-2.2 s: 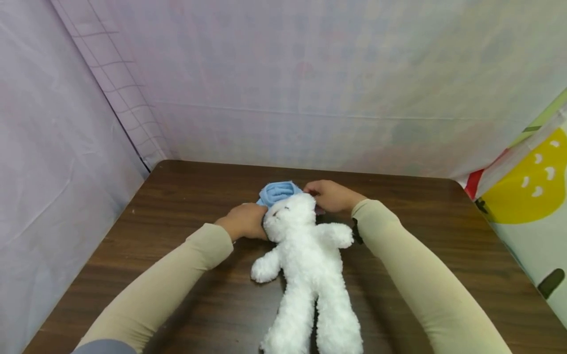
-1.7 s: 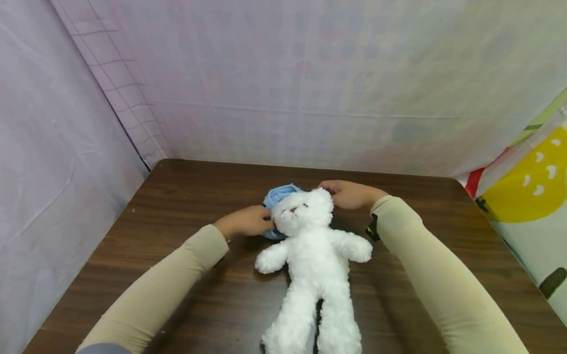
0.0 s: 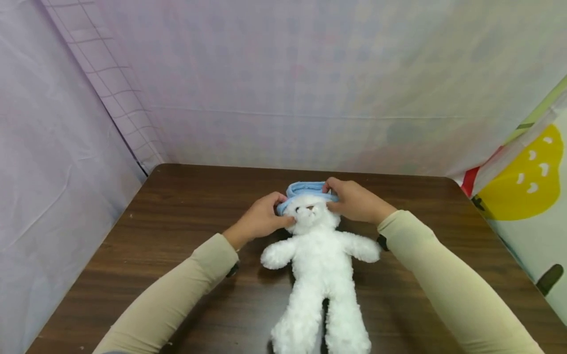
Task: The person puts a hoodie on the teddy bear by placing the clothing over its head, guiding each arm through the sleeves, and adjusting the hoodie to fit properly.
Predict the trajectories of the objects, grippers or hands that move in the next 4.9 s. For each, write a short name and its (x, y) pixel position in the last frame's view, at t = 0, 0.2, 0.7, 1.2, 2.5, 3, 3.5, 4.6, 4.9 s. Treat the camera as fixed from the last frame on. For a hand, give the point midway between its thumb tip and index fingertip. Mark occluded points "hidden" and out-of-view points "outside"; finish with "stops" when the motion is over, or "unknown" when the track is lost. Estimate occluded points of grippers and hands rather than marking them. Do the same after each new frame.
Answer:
light blue toy hoodie: (307, 191) (313, 193) (321, 195) (315, 196) (308, 196) (308, 200) (309, 206) stops
left hand: (301, 211) (299, 213) (307, 211) (308, 215) (304, 218) (306, 230) (310, 240) (318, 241) (318, 243)
right hand: (331, 199) (335, 201) (340, 212) (334, 216) (326, 224) (328, 226) (331, 230) (325, 238) (325, 243)

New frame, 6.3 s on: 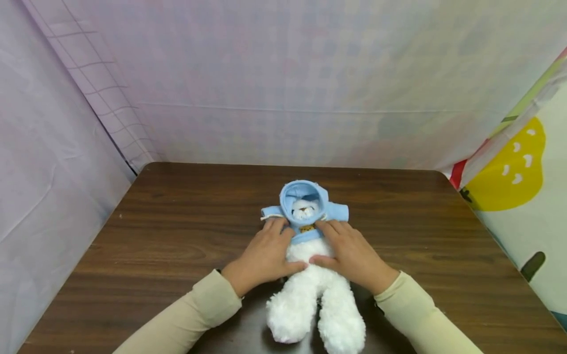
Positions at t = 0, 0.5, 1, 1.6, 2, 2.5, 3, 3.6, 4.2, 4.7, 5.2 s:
light blue toy hoodie: (305, 212) (306, 214) (304, 211) (304, 213) (304, 213) (305, 214) (302, 212) (300, 206) (295, 182) (284, 190) (280, 195)
white teddy bear: (313, 270) (312, 270) (314, 267) (311, 268) (311, 269) (310, 269) (311, 269) (312, 265) (322, 254) (305, 251) (295, 254)
left hand: (308, 246) (309, 244) (312, 240) (311, 241) (311, 242) (311, 243) (309, 244) (308, 240) (314, 218) (292, 215) (289, 233)
right hand: (320, 239) (321, 241) (338, 225) (319, 235) (319, 236) (318, 238) (329, 227) (338, 229) (338, 222) (321, 231) (314, 231)

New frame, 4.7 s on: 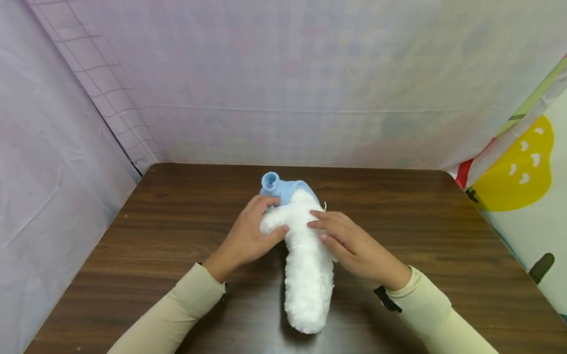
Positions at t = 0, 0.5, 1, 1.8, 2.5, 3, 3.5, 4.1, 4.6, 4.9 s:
light blue toy hoodie: (285, 190) (282, 195) (289, 195) (289, 195) (292, 203) (294, 209) (295, 211) (295, 206) (296, 209) (298, 214)
left hand: (294, 215) (291, 233) (302, 231) (303, 226) (298, 230) (295, 238) (294, 239) (291, 237) (288, 239) (285, 242)
right hand: (323, 231) (316, 231) (319, 227) (314, 218) (312, 229) (315, 237) (316, 238) (315, 235) (315, 240) (318, 243)

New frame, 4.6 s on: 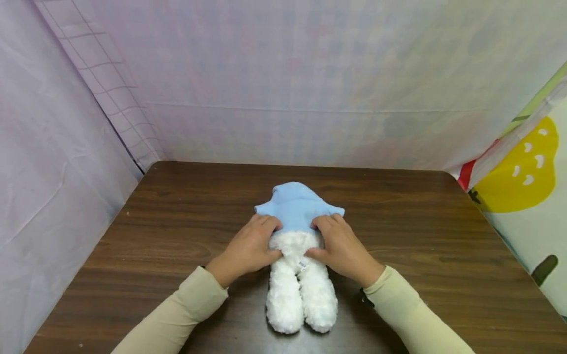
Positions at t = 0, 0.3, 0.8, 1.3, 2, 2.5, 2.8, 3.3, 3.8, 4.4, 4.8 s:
light blue toy hoodie: (297, 208) (299, 213) (299, 214) (300, 217) stops
left hand: (289, 238) (285, 241) (280, 240) (291, 248) (302, 227) (303, 233) (301, 237) (296, 244) (300, 240) (303, 224) (299, 233)
right hand: (316, 239) (318, 242) (327, 241) (319, 246) (314, 224) (315, 231) (318, 237) (318, 240) (318, 237) (317, 224) (319, 231)

